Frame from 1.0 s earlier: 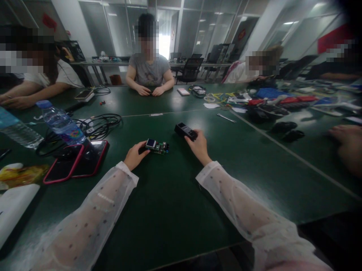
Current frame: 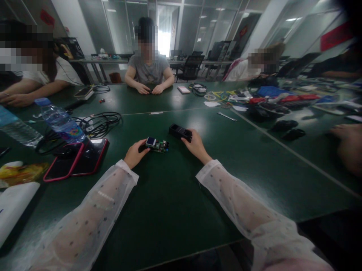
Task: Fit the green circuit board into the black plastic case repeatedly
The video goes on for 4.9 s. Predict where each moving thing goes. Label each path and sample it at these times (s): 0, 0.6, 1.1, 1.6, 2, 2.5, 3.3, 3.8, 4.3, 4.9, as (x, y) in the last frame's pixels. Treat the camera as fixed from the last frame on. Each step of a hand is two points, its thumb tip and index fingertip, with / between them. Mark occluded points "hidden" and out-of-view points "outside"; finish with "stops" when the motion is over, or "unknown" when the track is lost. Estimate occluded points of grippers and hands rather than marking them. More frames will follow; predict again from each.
black plastic case: (180, 132) (184, 132) (184, 132) (183, 132) (184, 133) (184, 133) (184, 133) (183, 132) (182, 132) (161, 140)
right hand: (183, 138)/(186, 130) (183, 137)/(190, 131) (180, 139)/(189, 129) (181, 136)/(185, 128) (162, 153)/(161, 141) (165, 151)/(163, 141) (165, 151)/(163, 141) (180, 138)/(188, 128) (182, 137)/(186, 129) (167, 145)/(166, 134)

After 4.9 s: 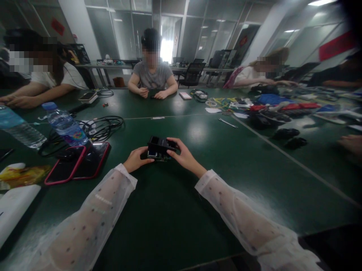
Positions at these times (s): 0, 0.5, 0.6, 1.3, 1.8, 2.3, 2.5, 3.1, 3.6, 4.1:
black plastic case: (162, 145) (160, 153) (159, 153) (160, 154) (161, 155) (161, 155) (161, 154) (160, 153) (161, 148) (162, 147)
left hand: (153, 159)/(152, 148) (154, 163)/(151, 143) (155, 164)/(150, 142) (152, 153)/(152, 148) (152, 155)/(153, 148) (152, 156)/(152, 147) (152, 155)/(152, 147) (151, 150)/(150, 145) (152, 157)/(149, 143) (152, 156)/(149, 144)
right hand: (168, 151)/(167, 139) (167, 159)/(164, 145) (167, 161)/(165, 146) (167, 161)/(164, 148) (168, 161)/(165, 147) (169, 160)/(167, 146) (169, 159)/(167, 147) (166, 157)/(166, 147) (166, 152)/(167, 145) (166, 156)/(168, 144)

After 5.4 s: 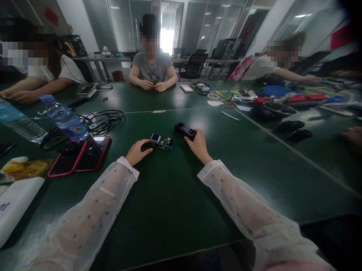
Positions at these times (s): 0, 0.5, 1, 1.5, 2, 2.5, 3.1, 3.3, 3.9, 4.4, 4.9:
black plastic case: (185, 131) (185, 131) (185, 131) (184, 130) (163, 137) (160, 144) (160, 147) (161, 147) (160, 146) (162, 146) (162, 142)
right hand: (187, 137)/(192, 130) (186, 137)/(192, 130) (187, 137)/(192, 129) (187, 135)/(191, 127) (169, 144)/(170, 132) (167, 151)/(166, 139) (167, 150)/(166, 140) (167, 150)/(166, 140) (167, 148)/(167, 140) (166, 154)/(167, 141) (165, 151)/(167, 140)

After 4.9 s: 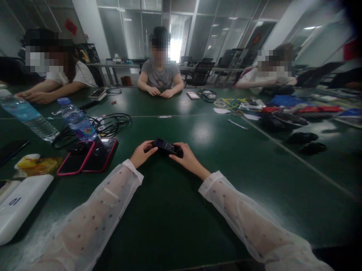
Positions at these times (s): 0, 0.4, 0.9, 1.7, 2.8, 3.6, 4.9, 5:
black plastic case: (168, 148) (166, 148) (172, 138) (194, 134) (190, 136) (167, 146) (165, 153) (166, 153)
right hand: (171, 156)/(173, 146) (169, 158)/(170, 142) (178, 148)/(181, 134) (196, 139)/(201, 132) (192, 144)/(196, 134) (172, 153)/(172, 139) (170, 156)/(170, 147) (171, 155)/(171, 146)

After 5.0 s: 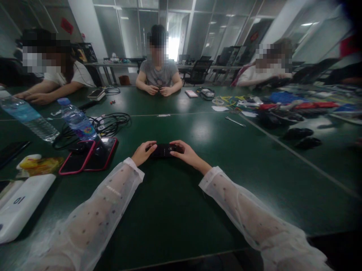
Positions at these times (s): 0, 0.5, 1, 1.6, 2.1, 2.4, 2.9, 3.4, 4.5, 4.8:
black plastic case: (166, 151) (166, 150) (167, 149) (166, 149) (166, 147) (167, 147) (167, 148) (179, 135) (186, 137) (186, 137)
left hand: (156, 146)/(156, 142) (156, 145)/(156, 141) (155, 141)/(157, 145) (156, 140)/(157, 145) (159, 155)/(156, 143) (158, 155)/(156, 142) (159, 154)/(156, 142) (161, 155)/(158, 143) (159, 152)/(157, 145) (159, 152)/(156, 145)
right hand: (171, 153)/(170, 144) (172, 151)/(172, 145) (169, 156)/(170, 147) (169, 156)/(171, 147) (169, 155)/(171, 142) (169, 156)/(171, 146) (169, 156)/(172, 146) (181, 142)/(186, 135) (187, 142)/(192, 137) (187, 143)/(193, 134)

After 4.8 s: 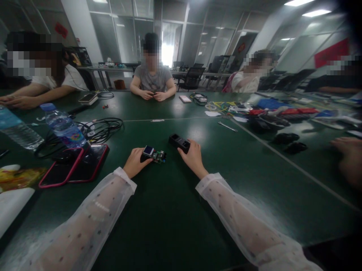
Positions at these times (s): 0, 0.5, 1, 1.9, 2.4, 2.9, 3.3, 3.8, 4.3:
black plastic case: (179, 143) (179, 143) (179, 141) (156, 154) (156, 152) (159, 153) stops
left hand: (151, 159)/(149, 151) (150, 156)/(148, 147) (150, 156)/(148, 145) (148, 149)/(146, 143) (149, 151)/(151, 148) (151, 150)/(155, 151) (149, 149)/(154, 151) stops
right hand: (180, 149)/(187, 140) (181, 149)/(184, 140) (180, 148)/(185, 140) (158, 164)/(160, 150) (162, 157)/(163, 147) (166, 155)/(166, 147) (166, 155)/(166, 148) (163, 161)/(165, 150) (159, 163)/(163, 153)

